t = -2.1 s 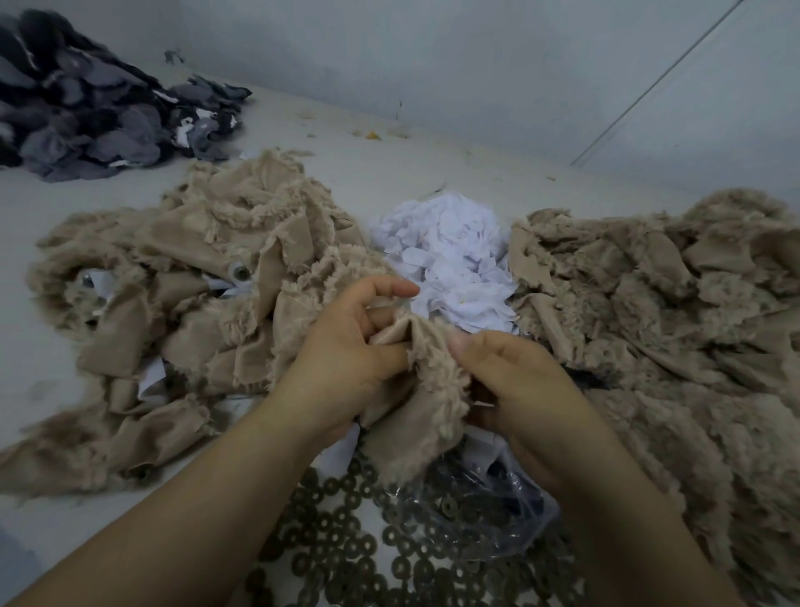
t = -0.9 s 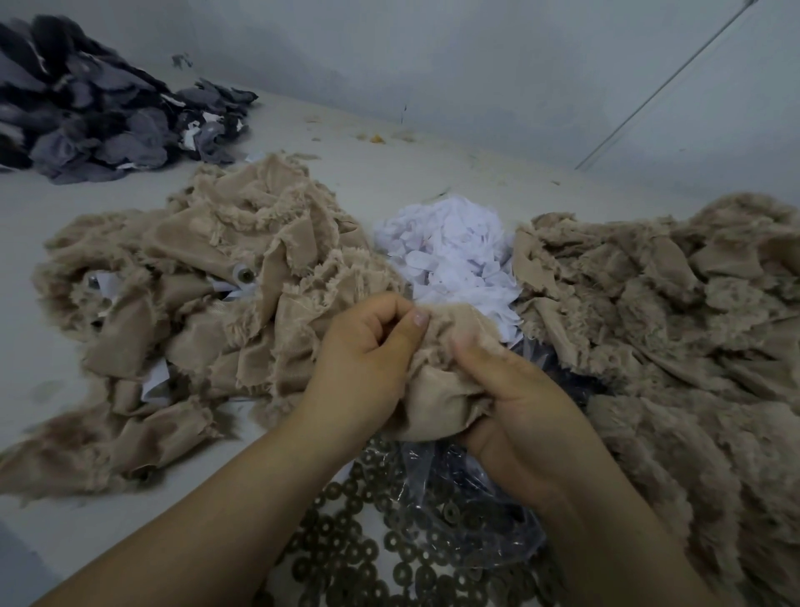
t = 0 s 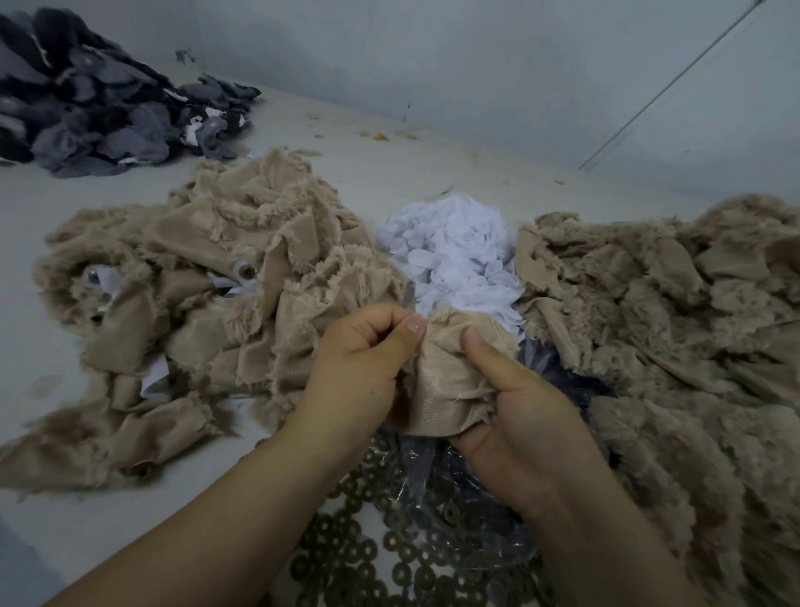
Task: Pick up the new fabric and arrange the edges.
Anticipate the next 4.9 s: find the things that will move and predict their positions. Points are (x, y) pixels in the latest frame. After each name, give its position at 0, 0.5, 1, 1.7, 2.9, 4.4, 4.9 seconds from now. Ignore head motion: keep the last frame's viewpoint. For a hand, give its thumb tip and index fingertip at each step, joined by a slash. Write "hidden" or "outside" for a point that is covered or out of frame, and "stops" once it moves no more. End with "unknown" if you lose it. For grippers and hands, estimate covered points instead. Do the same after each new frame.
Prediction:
tan plush fabric piece: (450, 373) (455, 373) (453, 378) (451, 391) (470, 385) (471, 386) (466, 381)
left hand: (418, 317)/(428, 349) (428, 321)/(429, 358) (437, 319)/(433, 355) (447, 334)/(443, 362) (452, 346)/(453, 373) (452, 343)/(455, 369) (448, 336)/(452, 362)
right hand: (461, 331)/(421, 329) (450, 347)/(420, 335) (446, 339)/(413, 331) (451, 346)/(416, 347) (547, 378)/(542, 379) (535, 381)/(529, 374) (498, 371)/(495, 370)

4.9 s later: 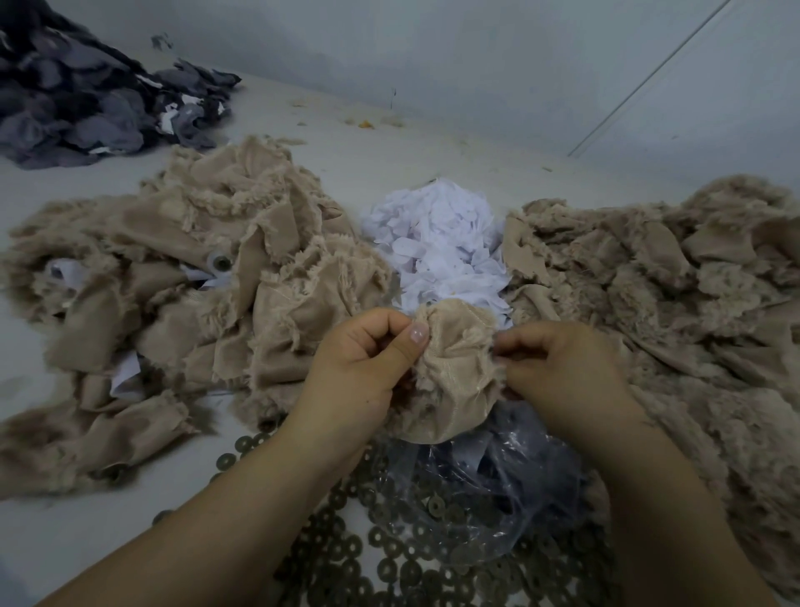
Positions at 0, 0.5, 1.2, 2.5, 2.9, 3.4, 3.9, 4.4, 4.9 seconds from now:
left hand: (429, 326)/(434, 353) (435, 338)/(443, 351) (433, 332)/(431, 348) (433, 338)/(435, 349) (421, 327)/(429, 350) (438, 342)/(433, 351) (432, 337)/(426, 356) (434, 331)/(429, 346) (437, 338)/(435, 326)
right hand: (484, 361)/(479, 360) (442, 361)/(439, 341) (447, 349)/(419, 337) (445, 343)/(433, 347) (448, 341)/(435, 343) (447, 332)/(452, 362) (446, 339)/(450, 330) (443, 337)/(447, 346) (442, 342)/(482, 391)

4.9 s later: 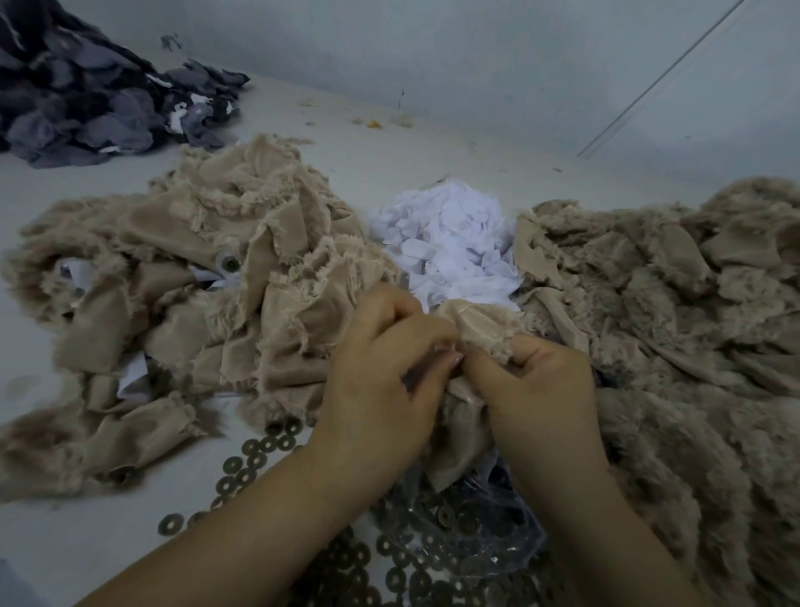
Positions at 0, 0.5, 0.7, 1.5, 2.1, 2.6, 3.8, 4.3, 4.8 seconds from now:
tan plush fabric piece: (466, 388) (465, 397) (476, 375) (503, 351) (483, 358) (491, 377) (467, 382) (463, 393) (462, 400)
black plastic toy eye: hidden hidden (476, 334) (501, 324) (474, 336) (478, 353) (449, 369) (445, 384) hidden
left hand: (450, 343)/(448, 330) (463, 356)/(459, 343) (453, 351)/(455, 329) (474, 469)/(456, 464) (446, 511)/(497, 470) (479, 598)/(489, 580) (485, 590)/(507, 594) (533, 564)/(529, 557) (441, 392)/(448, 409)
right hand: (454, 346)/(496, 398) (460, 342)/(456, 353) (475, 335)/(466, 346) (503, 308)/(517, 337) (483, 329)/(495, 349) (488, 342)/(492, 353) (460, 352)/(479, 370) (453, 366)/(510, 417) (445, 366)/(469, 398)

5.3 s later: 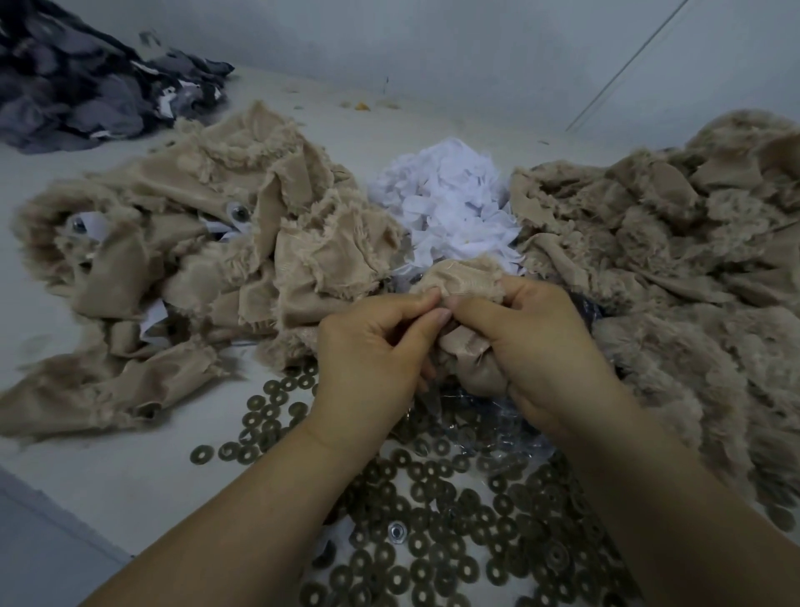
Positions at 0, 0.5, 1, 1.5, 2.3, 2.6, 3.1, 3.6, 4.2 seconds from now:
tan plush fabric piece: (469, 323) (470, 331) (456, 335) (441, 325) (445, 329) (444, 332) (454, 329) (456, 326) (468, 323)
pile of dark washers: (450, 513) (450, 513) (450, 513) (414, 527) (437, 482) (434, 475) (461, 493) (490, 519) (514, 500)
black plastic toy eye: hidden hidden hidden (427, 308) (434, 316) (434, 319) (443, 313) (445, 309) (460, 303)
single dark washer: hidden hidden hidden (427, 309) (433, 317) (433, 320) (442, 314) (444, 310) (459, 304)
left hand: (440, 308)/(445, 292) (457, 310)/(460, 308) (446, 321)/(449, 301) outside/(296, 425) (385, 472)/(287, 340) (359, 444)/(284, 352) (441, 536)/(328, 370) outside/(416, 388) (505, 423)/(410, 309)
right hand: (442, 295)/(442, 302) (453, 288)/(440, 295) (444, 286)/(436, 290) (436, 283)/(434, 295) (437, 294)/(438, 309) (440, 301)/(435, 312) (448, 293)/(442, 297) (450, 288)/(446, 295) (466, 283)/(459, 291)

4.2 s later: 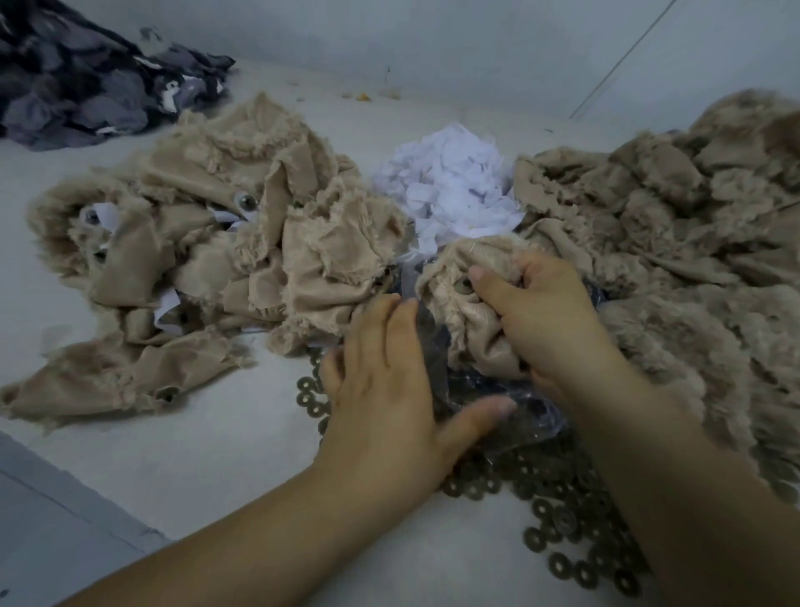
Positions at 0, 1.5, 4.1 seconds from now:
tan plush fabric piece: (472, 304) (460, 295) (422, 279)
pile of dark washers: (519, 469) (414, 434) (414, 434)
clear plastic bag of parts: (494, 390) (453, 346) (453, 346)
black plastic toy eye: (465, 284) (454, 237) (432, 226)
single dark washer: (464, 285) (454, 239) (431, 229)
left hand: (510, 395)/(416, 289) (439, 262)/(439, 269) (410, 242)/(409, 247)
right hand: (471, 265)/(463, 272) (450, 252)/(422, 264) (461, 333)/(470, 328)

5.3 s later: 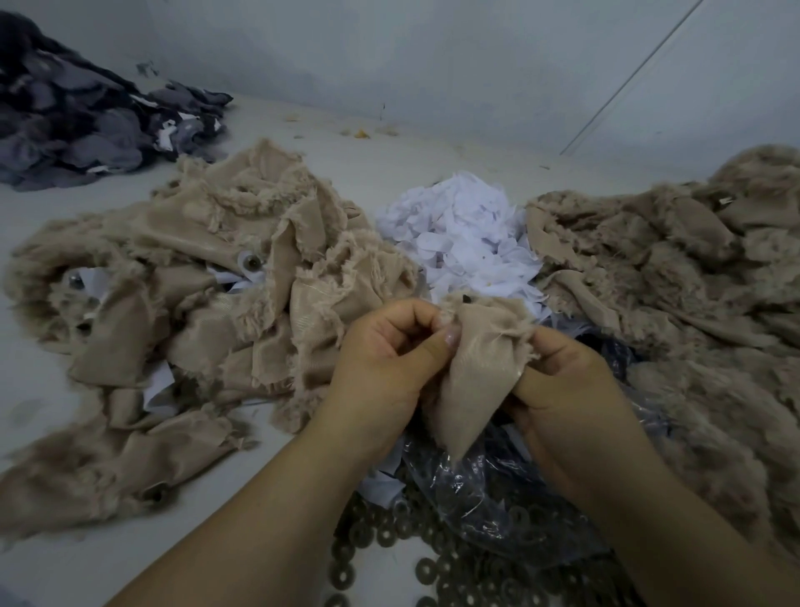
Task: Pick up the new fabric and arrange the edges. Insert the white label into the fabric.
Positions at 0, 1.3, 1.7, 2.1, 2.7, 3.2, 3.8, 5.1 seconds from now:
tan plush fabric piece: (479, 369) (490, 379) (489, 381) (491, 380) (489, 385) (500, 387) (489, 387) (484, 406)
black plastic toy eye: (466, 298) (473, 315) (476, 316) (477, 316) (474, 318) (475, 322) (467, 321) hidden
single dark washer: (466, 300) (473, 316) (476, 317) (477, 317) (474, 319) (475, 323) hidden hidden
left hand: (460, 332)/(458, 337) (478, 355)/(473, 363) (472, 348)/(474, 359) (478, 348)/(477, 361) (472, 350)/(467, 369) (473, 357)/(488, 346) (472, 354)/(483, 352) (439, 369)/(480, 365)
right hand: (483, 355)/(468, 320) (493, 349)/(482, 331) (493, 348)/(484, 331) (485, 346)/(486, 334) (487, 350)/(486, 339) (484, 348)/(484, 348) (477, 357)/(479, 345) (475, 367)/(487, 302)

